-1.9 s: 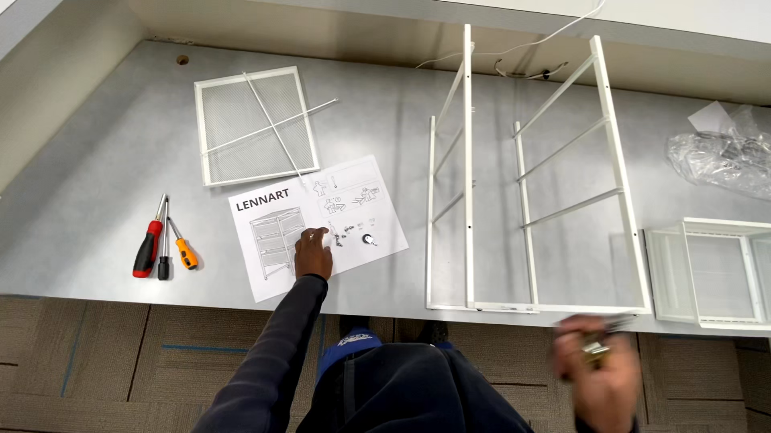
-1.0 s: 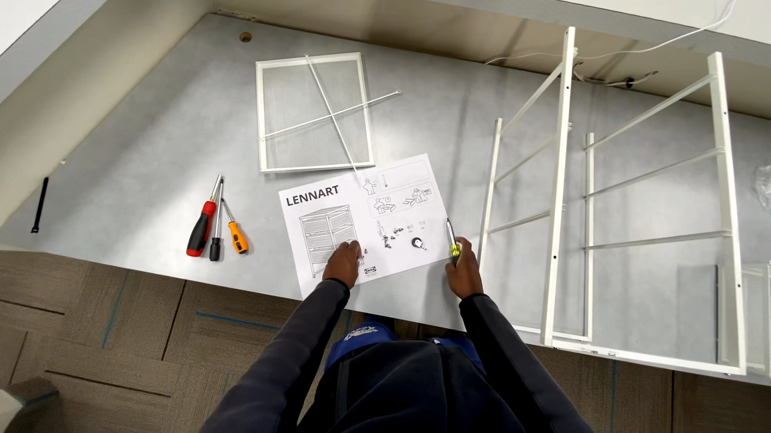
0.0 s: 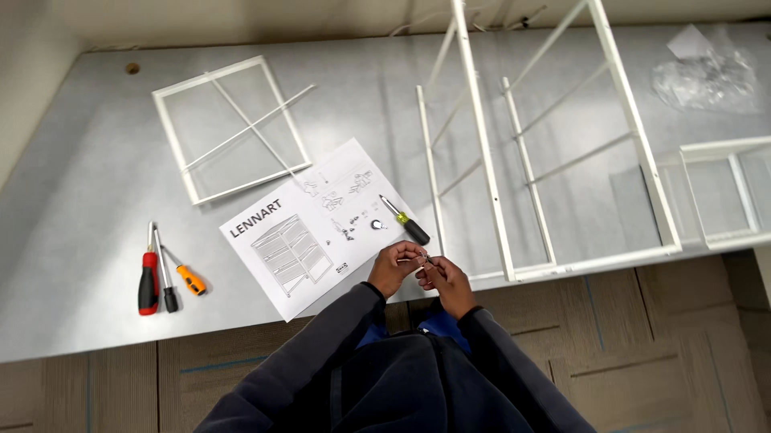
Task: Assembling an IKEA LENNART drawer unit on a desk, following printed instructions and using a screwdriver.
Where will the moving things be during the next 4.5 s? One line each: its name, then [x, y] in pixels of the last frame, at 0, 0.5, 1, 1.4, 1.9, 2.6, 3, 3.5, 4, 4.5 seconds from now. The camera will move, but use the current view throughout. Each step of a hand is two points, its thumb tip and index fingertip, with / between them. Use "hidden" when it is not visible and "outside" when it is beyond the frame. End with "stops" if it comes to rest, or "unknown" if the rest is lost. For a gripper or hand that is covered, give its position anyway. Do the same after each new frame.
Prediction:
small black caster wheel: [426, 261] [463, 301] [493, 294] [496, 279] [491, 276] [482, 269] [482, 267] [484, 273] stops
left hand: [425, 258]/[424, 252] [467, 299]/[468, 296] [479, 286]/[481, 249] [491, 305]/[509, 263] [486, 297]/[509, 259] [482, 292]/[504, 256] [482, 288]/[501, 257] [481, 283]/[494, 251] [483, 275]/[493, 247] [485, 280]/[498, 252]
right hand: [426, 264]/[421, 265] [467, 303]/[451, 310] [492, 299]/[489, 302] [497, 286]/[489, 288] [494, 287]/[489, 293] [486, 283]/[486, 290] [480, 274]/[481, 288] [489, 275]/[467, 290] [495, 275]/[468, 291] [494, 270]/[472, 286]

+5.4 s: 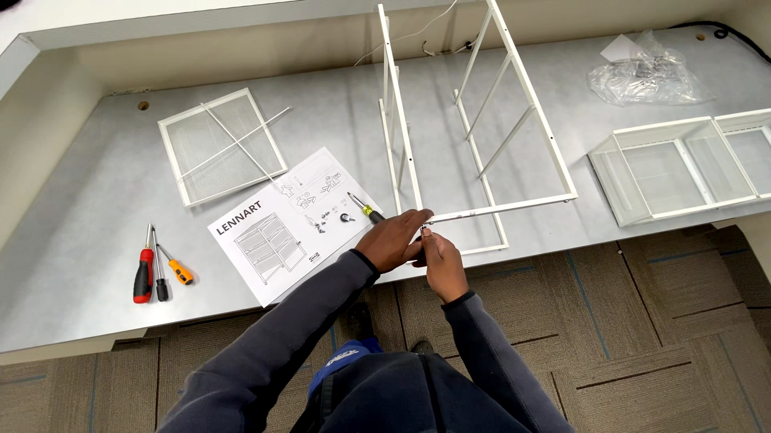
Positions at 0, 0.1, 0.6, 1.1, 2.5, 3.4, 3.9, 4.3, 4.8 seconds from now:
small black caster wheel: [346, 218] [346, 218] [346, 218] [346, 218] [346, 218] [354, 220] [399, 273] [499, 272] [563, 233]
left hand: [421, 242]/[430, 214] [418, 242]/[430, 214] [423, 241]/[430, 214] [419, 243]/[428, 217] [359, 245]/[356, 235] [350, 231]/[356, 224] [416, 284]/[412, 281] [498, 269]/[495, 267] [555, 231]/[550, 221]
right hand: [425, 228]/[409, 249] [425, 227]/[410, 247] [425, 229]/[412, 243] [422, 230]/[409, 250] [426, 280]/[419, 287] [427, 305]/[421, 310] [437, 296]/[435, 298] [498, 276]/[497, 273] [555, 242]/[545, 236]

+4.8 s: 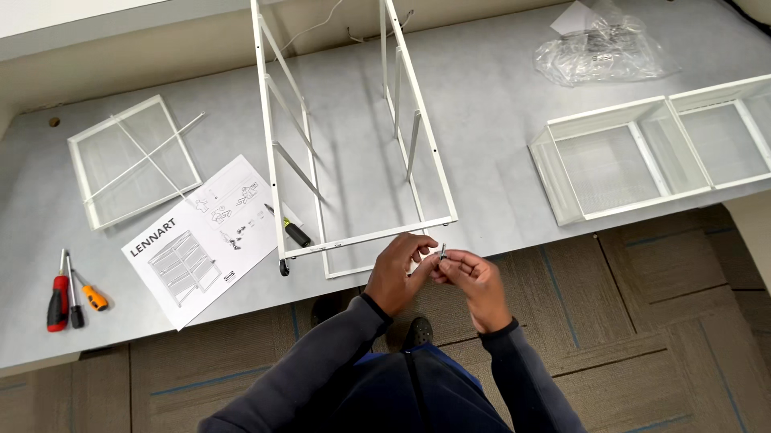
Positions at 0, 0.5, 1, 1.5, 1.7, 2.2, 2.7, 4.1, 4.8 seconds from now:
small black caster wheel: [442, 259] [457, 237] [458, 238] [460, 232] [460, 230] [457, 230] [461, 230] [474, 230] [474, 230]
left hand: [436, 256]/[433, 243] [456, 249]/[445, 213] [455, 248]/[445, 210] [458, 242]/[445, 209] [462, 241]/[445, 211] [460, 238]/[445, 213] [461, 238]/[447, 212] [256, 265]/[254, 252] [242, 256]/[241, 249]
right hand: [443, 264]/[440, 255] [453, 235]/[449, 239] [451, 236]/[451, 238] [451, 227]/[452, 233] [453, 223]/[454, 232] [450, 223]/[450, 228] [454, 222]/[455, 224] [328, 294]/[328, 298] [302, 298]/[308, 300]

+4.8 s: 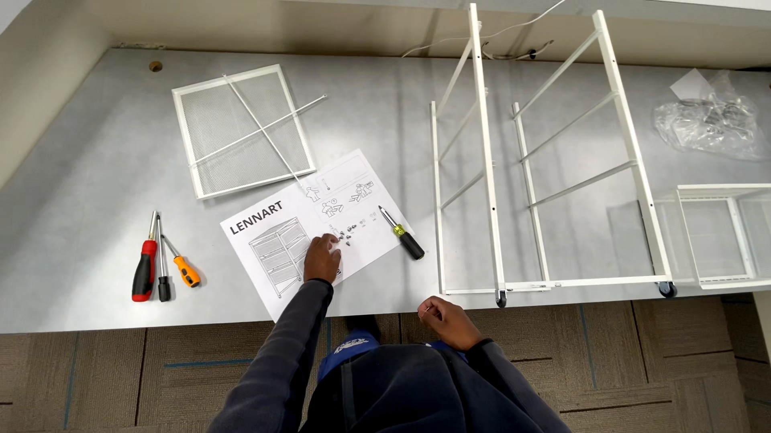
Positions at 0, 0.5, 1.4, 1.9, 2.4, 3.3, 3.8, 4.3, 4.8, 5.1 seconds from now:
white cross brace: [263, 129] [263, 129] [268, 133] [266, 133] [319, 124] [367, 136] [354, 141] [354, 144] stops
left hand: [337, 251]/[336, 243] [304, 186]/[295, 191] [313, 191]/[315, 195] [313, 189]/[314, 190] [345, 200]/[348, 203] [416, 202]/[421, 198] [403, 202]/[408, 197] [394, 197]/[396, 196] [277, 186]/[273, 189] [273, 187]/[266, 196]
right hand: [421, 313]/[421, 315] [432, 314]/[433, 315] [425, 305]/[419, 299] [475, 224]/[481, 213] [471, 229]/[488, 206] [466, 224]/[479, 203] [464, 223]/[476, 204] [463, 222]/[474, 204] [488, 220]/[480, 216] [502, 222]/[496, 237]

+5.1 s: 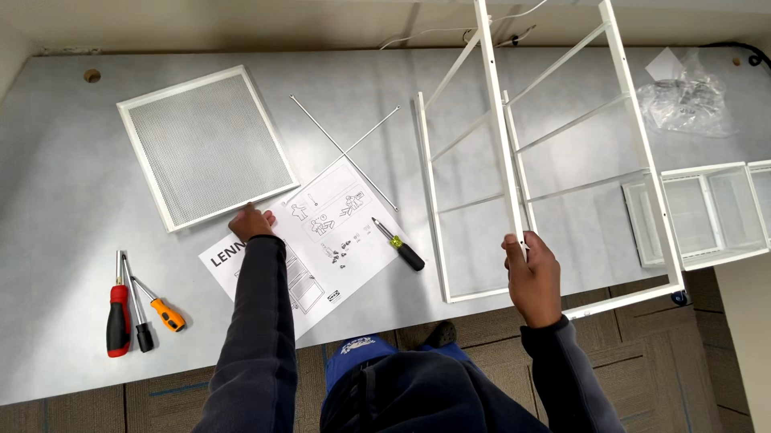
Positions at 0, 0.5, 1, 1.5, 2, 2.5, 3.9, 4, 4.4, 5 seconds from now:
small black caster wheel: [679, 298] [677, 342] hidden hidden hidden hidden hidden hidden hidden hidden
white metal drawer unit frame: [545, 174] [571, 178] [618, 176] [656, 189] [643, 171] [625, 161] [616, 176] stops
white square mesh top panel: [207, 148] [207, 148] [207, 148] [207, 148] [207, 148] [207, 148] [209, 152] [208, 150] [204, 150] [168, 174]
left hand: [250, 200]/[242, 209] [445, 175]/[444, 189] [457, 114]/[483, 123] [507, 155]/[535, 185] [499, 175]/[512, 209] [508, 186]/[515, 214] [244, 207]/[255, 202] [244, 205]/[255, 198] [240, 196]/[247, 190] [88, 231]/[79, 224]
right hand: [513, 236]/[506, 250] [573, 287]/[562, 310] [600, 362]/[582, 371] [607, 312]/[600, 313] [598, 271]/[590, 266] [601, 260]/[594, 257] [501, 373]/[497, 376] [500, 373]/[499, 376] [502, 377]/[497, 378] [494, 333]/[490, 325]

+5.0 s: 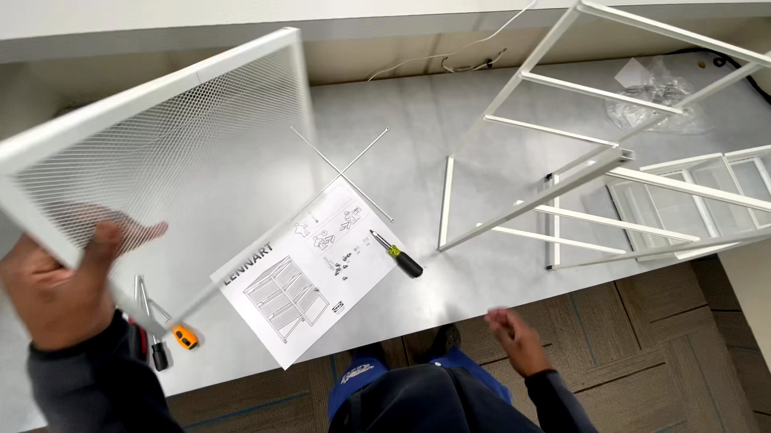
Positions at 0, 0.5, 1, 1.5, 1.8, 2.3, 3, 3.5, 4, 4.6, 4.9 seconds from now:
white square mesh top panel: [181, 174] [605, 180] outside outside outside outside outside [740, 78] [698, 84] stops
left hand: [114, 222]/[106, 219] [301, 149]/[310, 151] [716, 58]/outside [691, 11]/outside [638, 32]/outside [626, 14]/outside [614, 13]/outside outside outside outside outside
right hand: [490, 323]/[487, 317] [738, 330]/[721, 249] outside outside outside outside outside outside outside outside outside

